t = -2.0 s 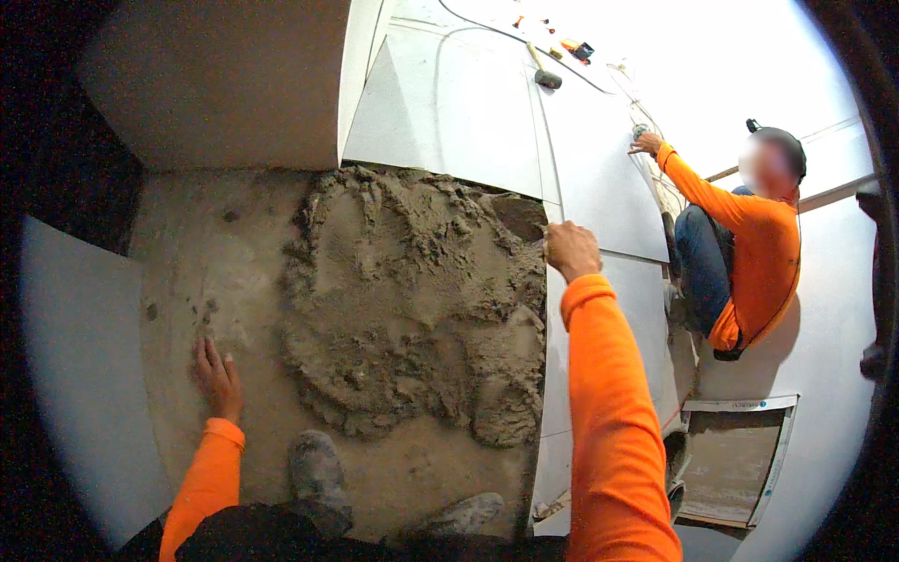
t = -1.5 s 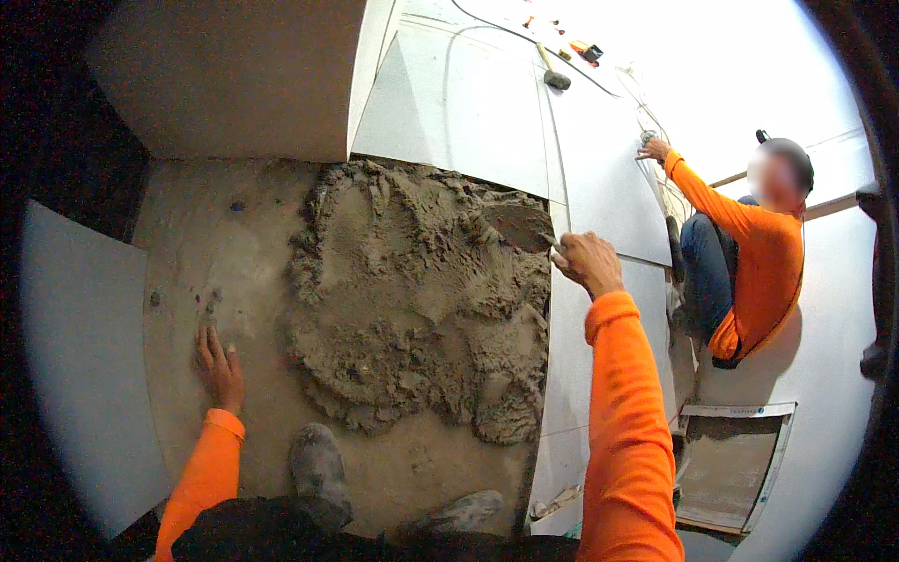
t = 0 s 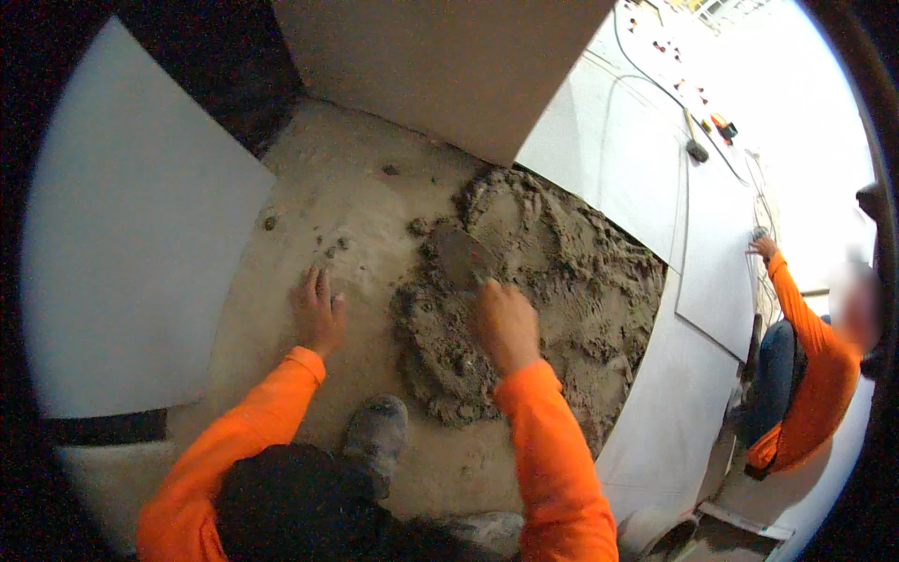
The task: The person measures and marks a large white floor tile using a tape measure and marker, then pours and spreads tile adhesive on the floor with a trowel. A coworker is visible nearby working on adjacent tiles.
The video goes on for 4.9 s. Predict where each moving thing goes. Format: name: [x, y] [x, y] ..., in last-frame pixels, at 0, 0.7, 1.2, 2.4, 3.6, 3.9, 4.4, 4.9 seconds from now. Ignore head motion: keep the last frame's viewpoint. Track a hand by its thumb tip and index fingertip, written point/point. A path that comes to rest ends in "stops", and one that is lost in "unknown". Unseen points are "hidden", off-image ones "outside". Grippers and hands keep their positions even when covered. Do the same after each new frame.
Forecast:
steel trowel with wooden handle: [466, 263] [626, 304] [531, 348] [642, 293] [644, 292] [636, 289] [617, 265] [609, 284]
right hand: [474, 300]/[486, 294] [625, 317]/[634, 318] [555, 376]/[554, 371] [643, 307]/[647, 318] [641, 298]/[643, 311] [639, 298]/[642, 313] [611, 281]/[616, 302] [615, 303]/[616, 317]

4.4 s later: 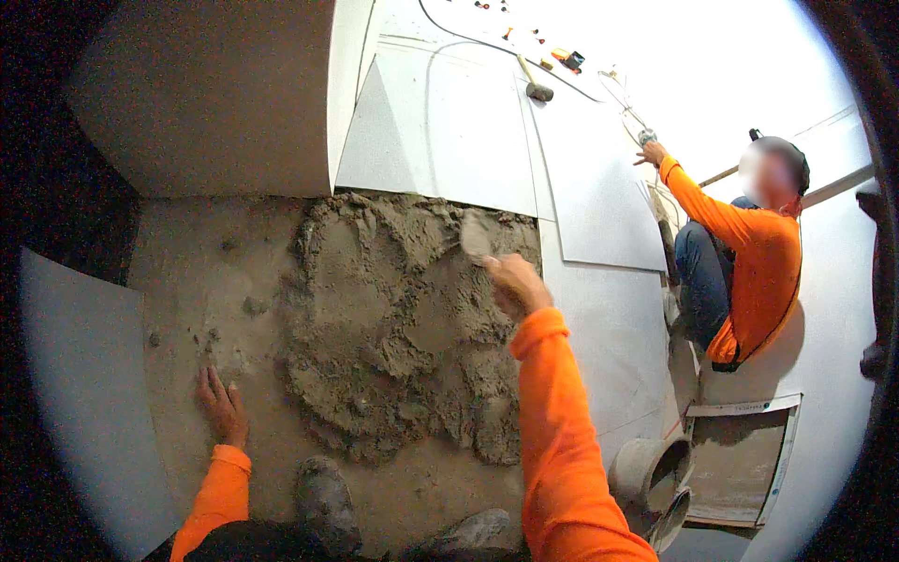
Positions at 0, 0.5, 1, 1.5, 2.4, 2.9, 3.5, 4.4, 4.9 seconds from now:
steel trowel with wooden handle: [478, 243] [473, 267] [380, 370] [371, 419] [367, 416] [413, 456] [418, 446] [301, 408] [458, 455]
right hand: [476, 262]/[492, 279] [486, 285]/[496, 295] [416, 394]/[428, 386] [402, 461]/[419, 448] [386, 462]/[382, 467] [424, 503]/[434, 505] [443, 489]/[454, 476] [319, 457]/[326, 455] [449, 471]/[438, 468]

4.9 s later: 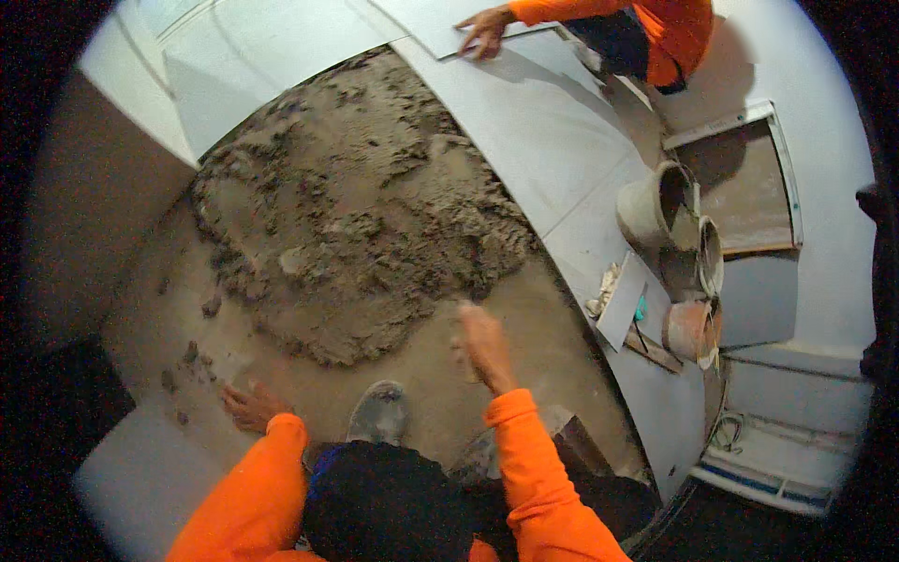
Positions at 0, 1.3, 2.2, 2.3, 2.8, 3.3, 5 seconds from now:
steel trowel with wooden handle: [457, 288] [492, 274] [485, 232] [480, 227] [458, 206] [408, 151] [384, 167]
right hand: [458, 308]/[450, 313] [481, 289]/[463, 297] [480, 252]/[478, 270] [480, 249]/[482, 266] [470, 229]/[490, 236] [428, 186]/[446, 186] [401, 185]/[398, 200]

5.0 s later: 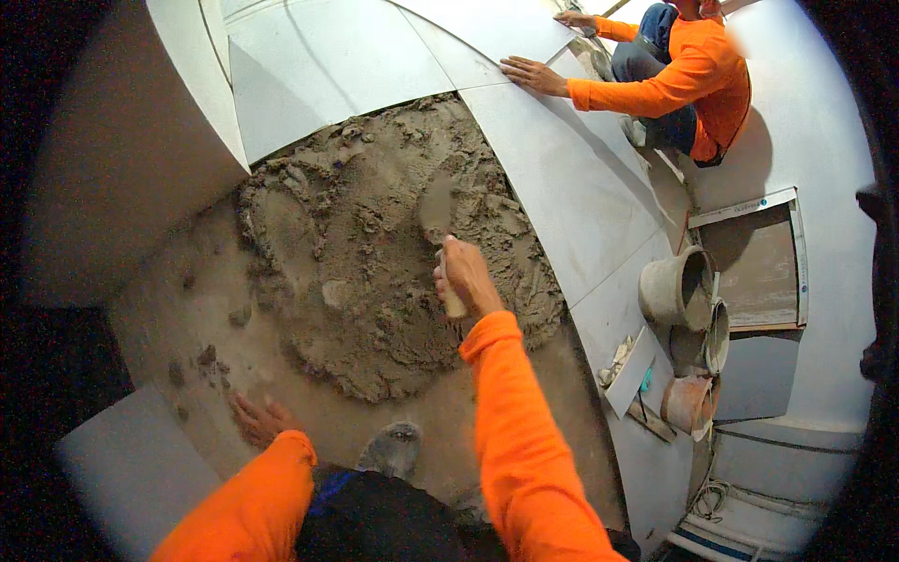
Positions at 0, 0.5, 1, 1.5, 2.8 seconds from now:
steel trowel with wooden handle: [438, 218] [503, 212] [506, 260] [506, 236] [295, 200]
right hand: [452, 239]/[446, 252] [510, 232]/[517, 238] [510, 266]/[494, 280] [501, 256]/[507, 269] [294, 220]/[313, 228]

